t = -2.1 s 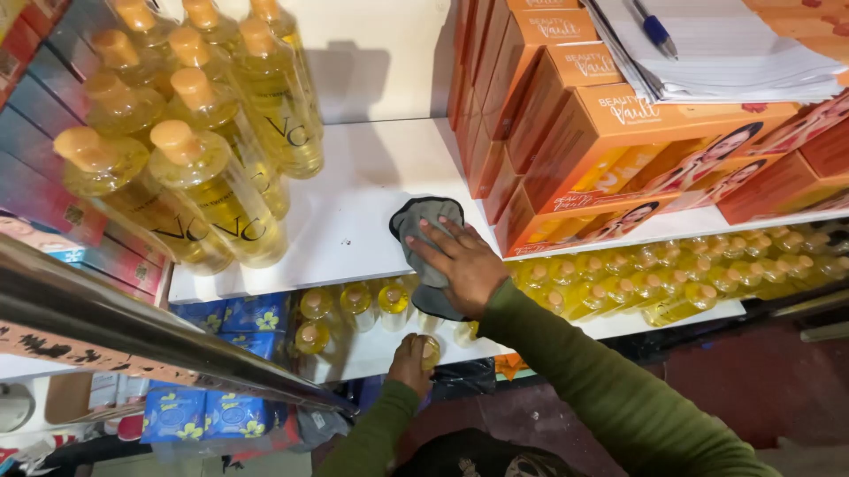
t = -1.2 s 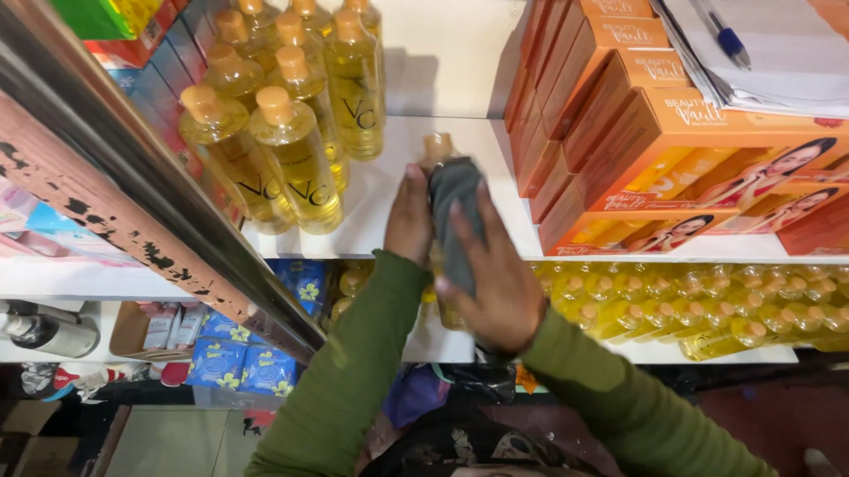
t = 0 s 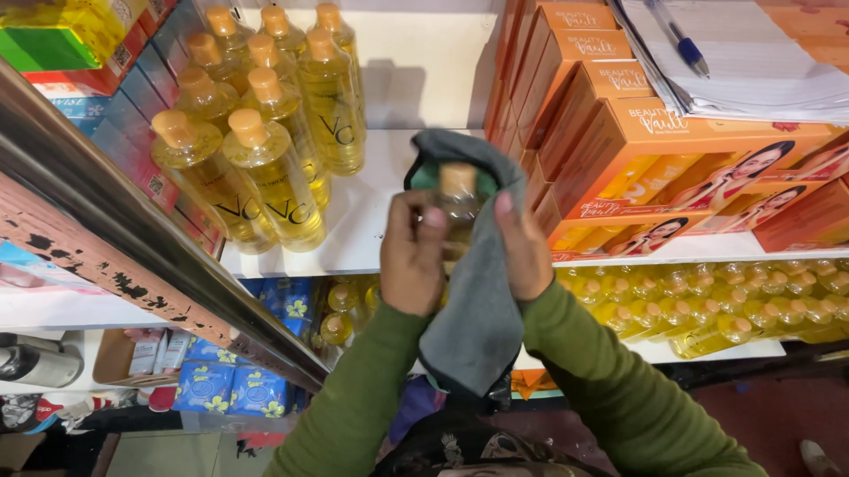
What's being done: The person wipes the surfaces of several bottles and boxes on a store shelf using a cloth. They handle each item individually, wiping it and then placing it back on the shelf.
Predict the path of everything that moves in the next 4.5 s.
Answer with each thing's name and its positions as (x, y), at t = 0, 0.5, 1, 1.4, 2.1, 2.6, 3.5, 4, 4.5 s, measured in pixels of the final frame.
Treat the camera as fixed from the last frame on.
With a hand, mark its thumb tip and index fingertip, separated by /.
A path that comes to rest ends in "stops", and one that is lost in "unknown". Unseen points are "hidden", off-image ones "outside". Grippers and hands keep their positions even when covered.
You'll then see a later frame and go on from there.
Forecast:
grey and green cloth: (478, 285) (459, 342) (486, 272) (455, 260) (465, 287) (469, 342) (481, 276) (468, 248) (465, 249)
yellow VC bottle with orange cap: (458, 223) (474, 213) (418, 230) (448, 221) (439, 230) (435, 227) (383, 178) (367, 147) (348, 147)
left hand: (451, 218)/(438, 206) (439, 225)/(421, 158) (403, 224)/(428, 203) (416, 242)/(423, 220) (425, 256)/(441, 223) (451, 232)/(408, 168) (394, 231)/(354, 177) (400, 215)/(361, 185) (416, 205)/(407, 188)
right hand: (499, 200)/(485, 163) (496, 245)/(457, 242) (532, 235)/(518, 204) (432, 252)/(439, 177) (451, 248)/(452, 175) (485, 254)/(460, 245) (496, 227)/(481, 210) (478, 219)/(491, 181) (472, 229)/(482, 188)

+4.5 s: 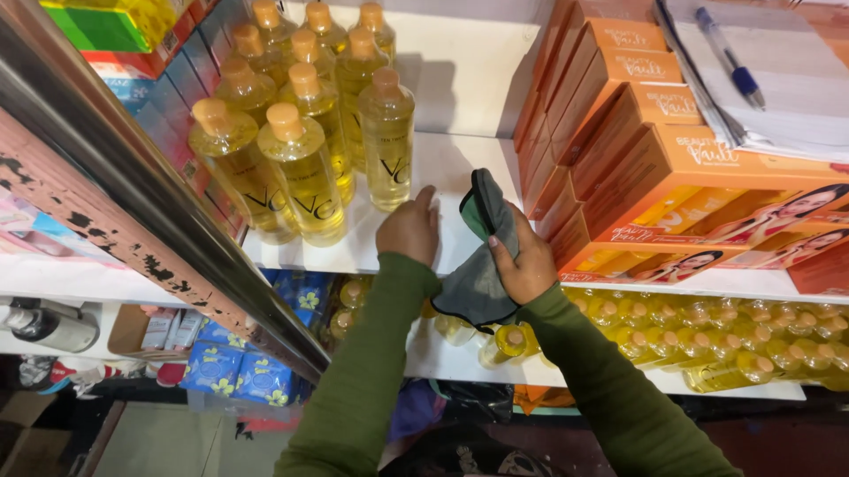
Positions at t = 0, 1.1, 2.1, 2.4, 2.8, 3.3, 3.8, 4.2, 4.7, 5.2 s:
grey and green cloth: (483, 258) (487, 260) (514, 265) (550, 275) (464, 291) (449, 342) (535, 311) (581, 308) (452, 339) (495, 355)
yellow VC bottle with orange cap: (344, 326) (350, 322) (463, 316) (462, 288) (480, 223) (464, 236) (502, 305) (514, 379) (458, 220) (463, 241)
left hand: (437, 209)/(430, 191) (388, 317)/(381, 309) (439, 316)/(389, 207) (435, 262)/(458, 250) (426, 230)/(449, 197) (436, 243)/(428, 205) (498, 308)/(473, 243) (472, 297)/(515, 318) (428, 220)/(430, 201) (444, 248)/(446, 233)
right hand: (492, 239)/(507, 198) (498, 239)/(509, 204) (550, 255)/(520, 243) (585, 293)/(587, 268) (459, 320)/(467, 259) (453, 341)/(464, 291) (528, 222)/(520, 191) (590, 234)/(548, 195) (453, 329)/(484, 269) (475, 324)/(485, 259)

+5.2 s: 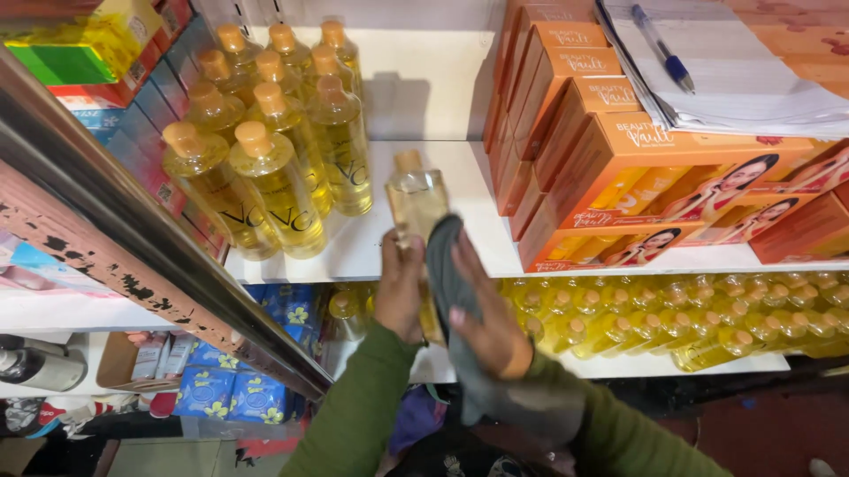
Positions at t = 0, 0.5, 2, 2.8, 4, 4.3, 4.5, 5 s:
grey and green cloth: (475, 338) (500, 335) (451, 346) (454, 298) (392, 297) (414, 265) (465, 217) (454, 243)
yellow VC bottle with orange cap: (422, 225) (480, 228) (398, 231) (392, 194) (346, 174) (342, 192) stops
left hand: (418, 242)/(420, 229) (441, 264)/(416, 207) (422, 262)/(383, 215) (401, 236)/(350, 176) (354, 262)/(342, 242) (378, 268)/(367, 252) (445, 264)/(421, 228) (377, 250)/(338, 246)
right hand: (454, 310)/(457, 248) (532, 238)/(482, 238) (459, 322)/(475, 267) (422, 254)/(430, 208) (346, 232)/(374, 196) (430, 223)/(429, 183) (479, 187)/(488, 154) (409, 255)/(417, 212)

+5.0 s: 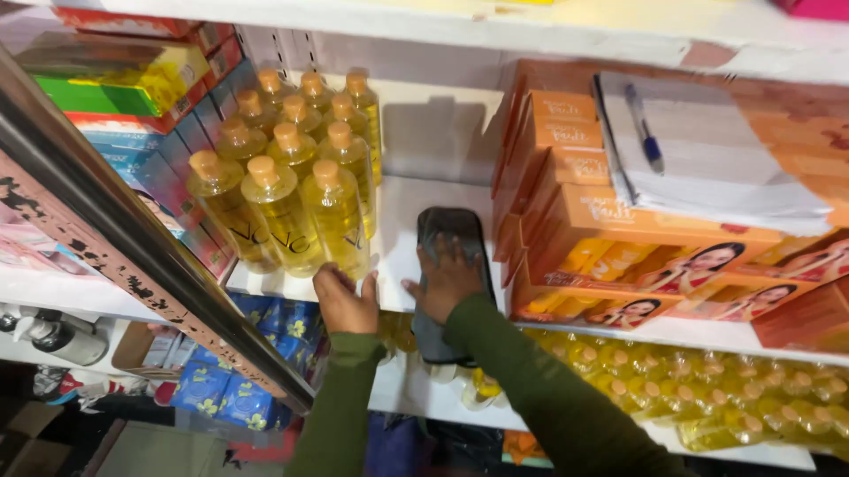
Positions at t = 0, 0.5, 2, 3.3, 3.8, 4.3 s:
grey and green cloth: (451, 281) (449, 251) (799, 349) outside outside outside
stack of white papers: (703, 148) (703, 148) (756, 142) outside outside outside
blue pen: (645, 130) (645, 130) (645, 130) (750, 126) (768, 137) (767, 131)
left hand: (374, 277)/(338, 268) (361, 278)/(347, 278) (733, 182)/(695, 126) (767, 168)/(732, 145) (731, 178)/(714, 155) (741, 167)/(710, 150)
right hand: (405, 286)/(421, 245) (426, 206)/(461, 179) (837, 274)/(844, 184) outside outside outside

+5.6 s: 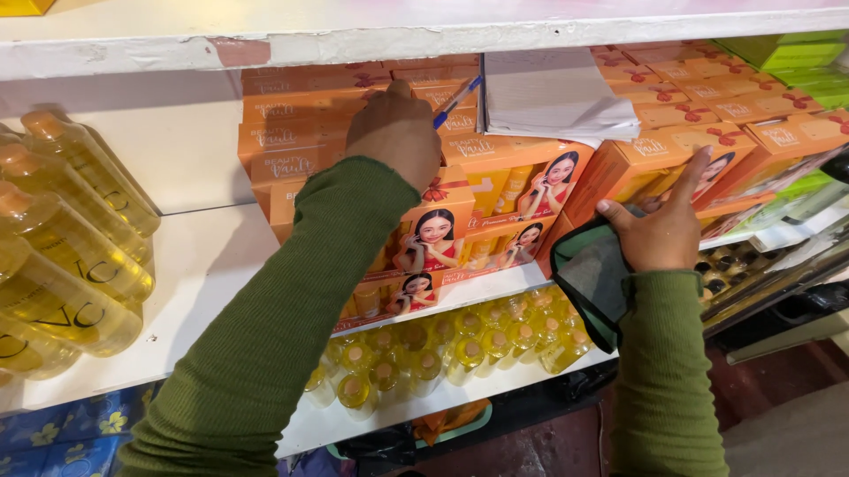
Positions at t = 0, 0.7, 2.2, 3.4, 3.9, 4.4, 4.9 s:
grey and green cloth: (593, 276) (595, 288) (573, 335) (455, 319) (447, 305) (407, 333) (422, 329)
blue pen: (456, 101) (453, 82) hidden (480, 101) stops
orange Beauty Vault box: (398, 228) (398, 228) (398, 228) (369, 266) (321, 350) (279, 392) (262, 358)
left hand: (430, 142)/(411, 130) (428, 115)/(414, 109) (505, 100)/(489, 91) (356, 292)/(284, 234) (367, 404)/(355, 306) (341, 419)/(325, 330) (302, 431)/(316, 347)
right hand: (601, 210)/(717, 151) (606, 219)/(730, 174) (582, 282)/(641, 229) (481, 305)/(513, 223) (469, 345)/(464, 275) (458, 330)/(429, 294) (458, 302)/(473, 249)

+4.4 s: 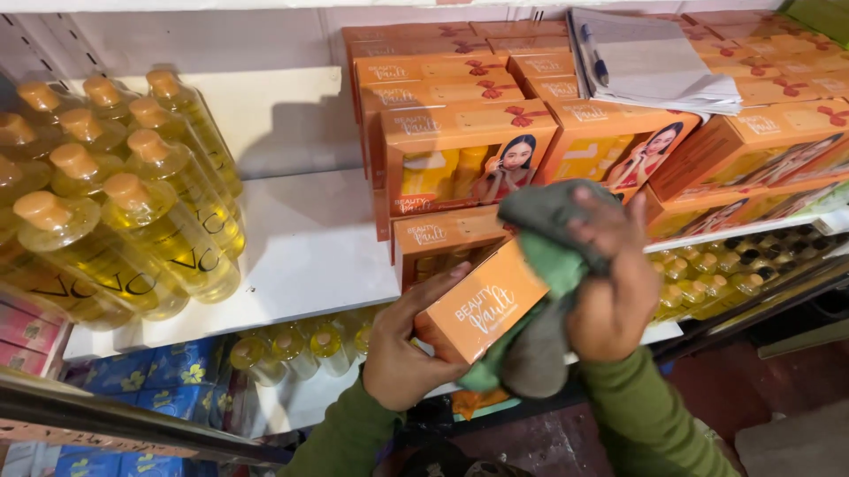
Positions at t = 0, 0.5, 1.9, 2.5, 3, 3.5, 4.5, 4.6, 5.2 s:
grey and green cloth: (550, 272) (561, 269) (485, 364) (498, 348) (511, 320) (496, 277) (551, 351) (611, 273) (480, 330)
orange Beauty Vault box: (484, 305) (464, 277) (452, 253) (394, 287) (390, 320) (471, 391) (420, 324) (414, 332) (450, 390)
left hand: (476, 355)/(461, 272) (452, 360)/(442, 291) (429, 363)/(431, 284) (287, 288)/(318, 249) (285, 301)/(321, 265) (367, 320)/(399, 278) (356, 381)/(345, 287) (383, 387)/(368, 294) (486, 412)/(472, 332)
right hand: (602, 268)/(578, 232) (600, 242)/(623, 189) (475, 377)/(516, 308) (499, 374)/(507, 314) (532, 303)/(516, 269) (549, 352)/(518, 330) (562, 289)/(574, 250) (630, 272)/(639, 249) (543, 386)/(494, 358)

